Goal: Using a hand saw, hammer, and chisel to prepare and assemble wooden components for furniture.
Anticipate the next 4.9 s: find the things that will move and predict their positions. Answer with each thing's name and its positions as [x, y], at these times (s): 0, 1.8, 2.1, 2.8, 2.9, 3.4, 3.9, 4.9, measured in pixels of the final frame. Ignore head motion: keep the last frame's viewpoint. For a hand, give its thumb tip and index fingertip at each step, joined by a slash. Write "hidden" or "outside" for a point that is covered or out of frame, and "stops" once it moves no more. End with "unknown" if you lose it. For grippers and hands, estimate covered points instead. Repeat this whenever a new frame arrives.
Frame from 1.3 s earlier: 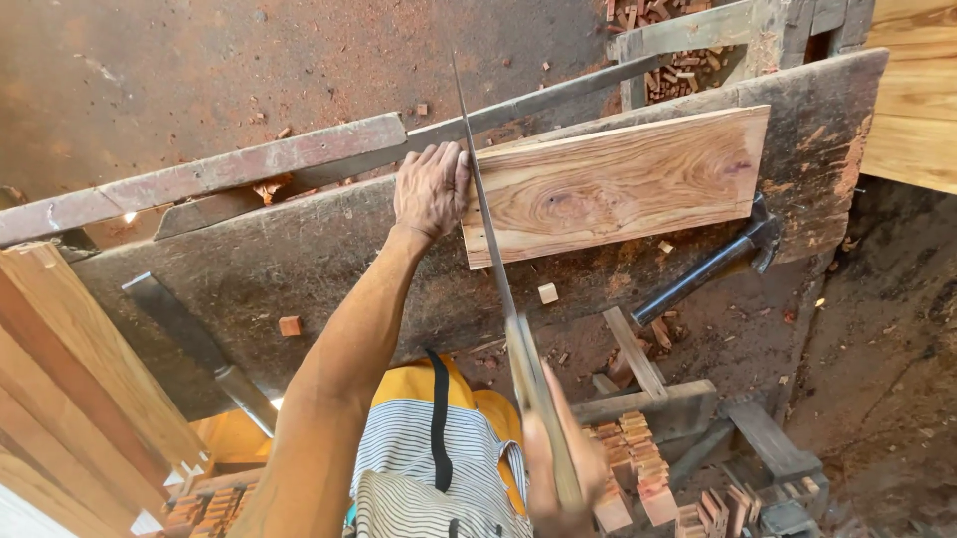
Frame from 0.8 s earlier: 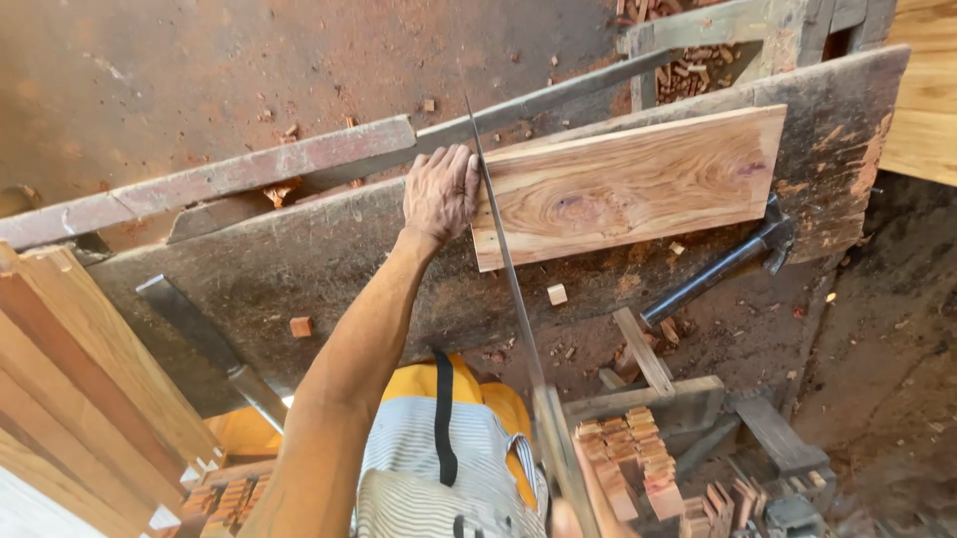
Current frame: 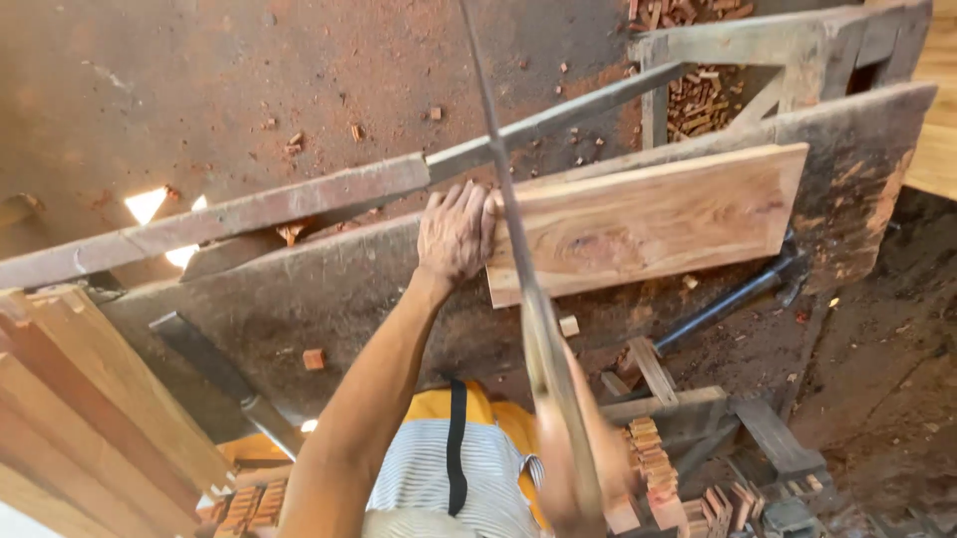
hand saw with wooden handle: [520, 254] hidden hidden hidden [868, 506] [772, 436] [712, 398] [715, 350]
light wooden board with notched end: [646, 224] outside outside [501, 412] [483, 389] [476, 286] [483, 266] [494, 272]
left hand: [493, 199]/[488, 196] outside outside [688, 393]/[641, 356] [667, 366]/[620, 333] [614, 264]/[599, 193] [594, 256]/[575, 152] [601, 218]/[578, 168]

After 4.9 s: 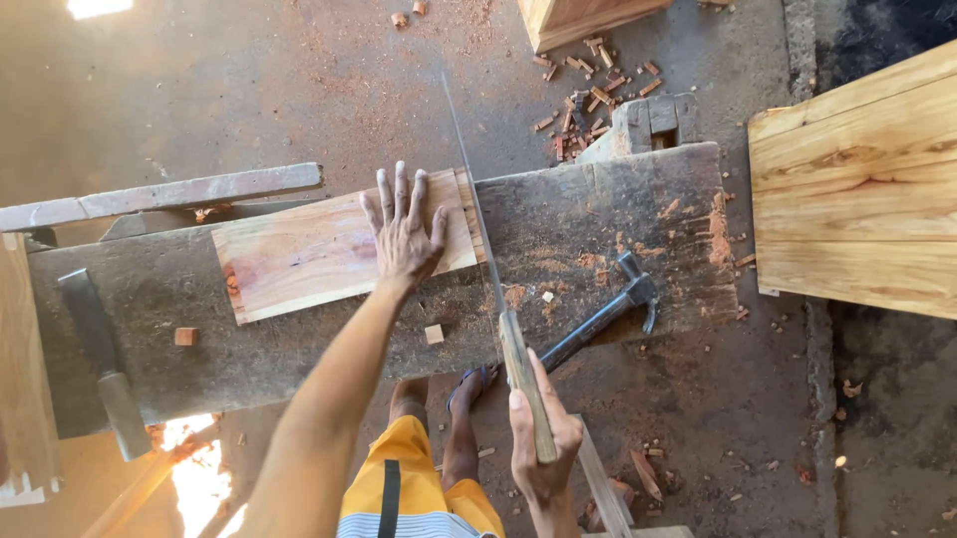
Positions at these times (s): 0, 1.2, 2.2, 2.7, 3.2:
hand saw with wooden handle: [495, 281] [489, 230] [584, 193] [543, 217] [531, 206]
light wooden board with notched end: [347, 247] [348, 243] [356, 228] [365, 222] [352, 242]
right hand: [523, 395]/[537, 355] [521, 361]/[533, 322] [554, 315]/[572, 277] [470, 353]/[495, 289] [569, 329]/[615, 335]

